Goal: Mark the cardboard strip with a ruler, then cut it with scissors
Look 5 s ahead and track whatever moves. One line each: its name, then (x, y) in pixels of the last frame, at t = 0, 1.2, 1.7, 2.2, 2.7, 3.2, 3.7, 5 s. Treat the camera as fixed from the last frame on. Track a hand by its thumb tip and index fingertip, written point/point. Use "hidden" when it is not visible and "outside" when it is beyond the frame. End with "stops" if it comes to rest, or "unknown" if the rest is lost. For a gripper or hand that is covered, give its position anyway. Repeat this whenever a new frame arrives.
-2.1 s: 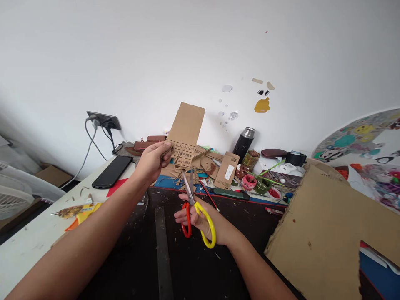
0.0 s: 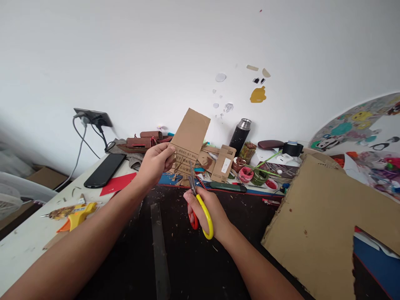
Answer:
printed cardboard strip: (189, 140) (189, 141) (189, 142) (189, 143) (183, 144) (178, 142) (179, 142) (180, 145)

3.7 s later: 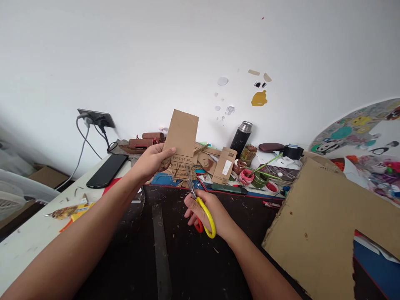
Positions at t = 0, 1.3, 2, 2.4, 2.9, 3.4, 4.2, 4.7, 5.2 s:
printed cardboard strip: (181, 144) (182, 147) (181, 143) (185, 147) stops
right hand: (181, 198)/(186, 203) (185, 199)/(192, 207) (176, 208)/(184, 205) (181, 196)/(187, 207) (184, 196)/(190, 207) (182, 195)/(191, 206) (185, 198)/(192, 207) (185, 198)/(192, 208) (177, 203)/(186, 208)

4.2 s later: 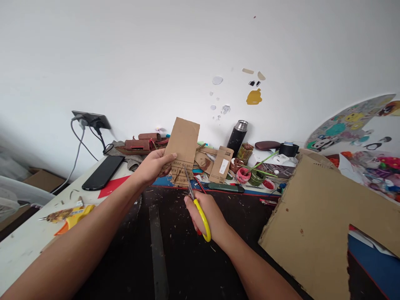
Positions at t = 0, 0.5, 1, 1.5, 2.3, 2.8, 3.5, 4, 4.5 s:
right hand: (182, 197)/(189, 207) (182, 198)/(189, 208) (173, 203)/(183, 207) (171, 206)/(182, 208) (179, 200)/(185, 210) (180, 202)/(184, 210) (168, 217)/(180, 210) (168, 229)/(178, 207) (170, 207)/(179, 210)

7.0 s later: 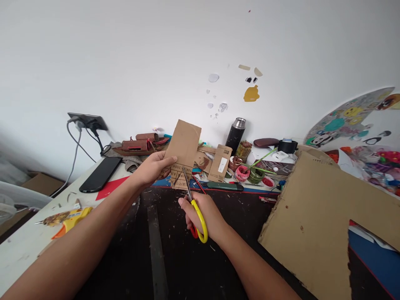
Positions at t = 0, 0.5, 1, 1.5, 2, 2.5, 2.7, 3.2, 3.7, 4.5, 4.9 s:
left hand: (181, 159)/(172, 163) (180, 159)/(171, 162) (180, 158)/(171, 163) (183, 161)/(176, 163) (184, 161)/(177, 164) (185, 162)/(176, 163) (184, 161)/(175, 164) (185, 162)/(176, 165) (184, 161)/(175, 164) (186, 162)/(183, 161) (188, 163)/(184, 162)
right hand: (178, 201)/(183, 209) (168, 213)/(177, 204) (170, 212)/(177, 200) (175, 199)/(182, 205) (179, 197)/(186, 208) (181, 197)/(186, 209) (182, 197)/(187, 209) (179, 198)/(186, 209) (176, 199)/(183, 209) (180, 190)/(182, 200) (182, 188)/(185, 201)

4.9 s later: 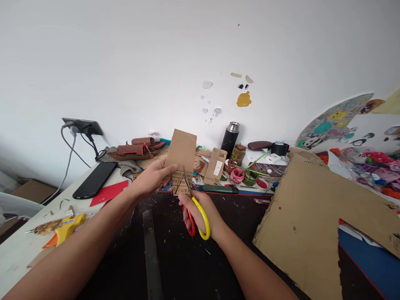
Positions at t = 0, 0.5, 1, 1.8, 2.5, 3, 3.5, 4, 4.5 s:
red and yellow scissors: (194, 206) (194, 206) (194, 207) (193, 208) (192, 207) (192, 207) (191, 208) (191, 207) (201, 196)
right hand: (177, 192)/(181, 204) (178, 191)/(183, 206) (177, 194)/(183, 207) (176, 200)/(183, 208) (177, 200)/(182, 208) (176, 200)/(183, 208) (175, 200)/(181, 207) (172, 201)/(173, 205) (197, 176)/(191, 186)

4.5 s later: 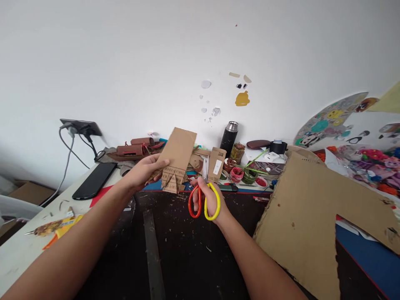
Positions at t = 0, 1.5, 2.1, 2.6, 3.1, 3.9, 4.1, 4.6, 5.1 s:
printed cardboard strip: (177, 158) (213, 164) (211, 167) (211, 167) (210, 167) (222, 162) (218, 162) (209, 165) (189, 175)
red and yellow scissors: (201, 195) (213, 192) (211, 194) (213, 195) (217, 195) (226, 189) (222, 190) (216, 195) (208, 203)
small cardboard offcut: hidden hidden hidden hidden hidden (198, 204) (182, 178) hidden hidden
left hand: (174, 161)/(168, 165) (198, 187)/(189, 188) (200, 186)/(197, 192) (202, 188)/(201, 193) (202, 188)/(201, 192) (205, 200)/(200, 203) (183, 189)/(178, 188) (173, 157)/(176, 159) (189, 173)/(188, 176)
right hand: (197, 175)/(191, 184) (210, 169)/(208, 182) (207, 172)/(207, 186) (209, 172)/(210, 191) (210, 171)/(213, 192) (223, 164)/(225, 180) (218, 165)/(221, 180) (207, 170)/(211, 187) (191, 181)/(196, 195)

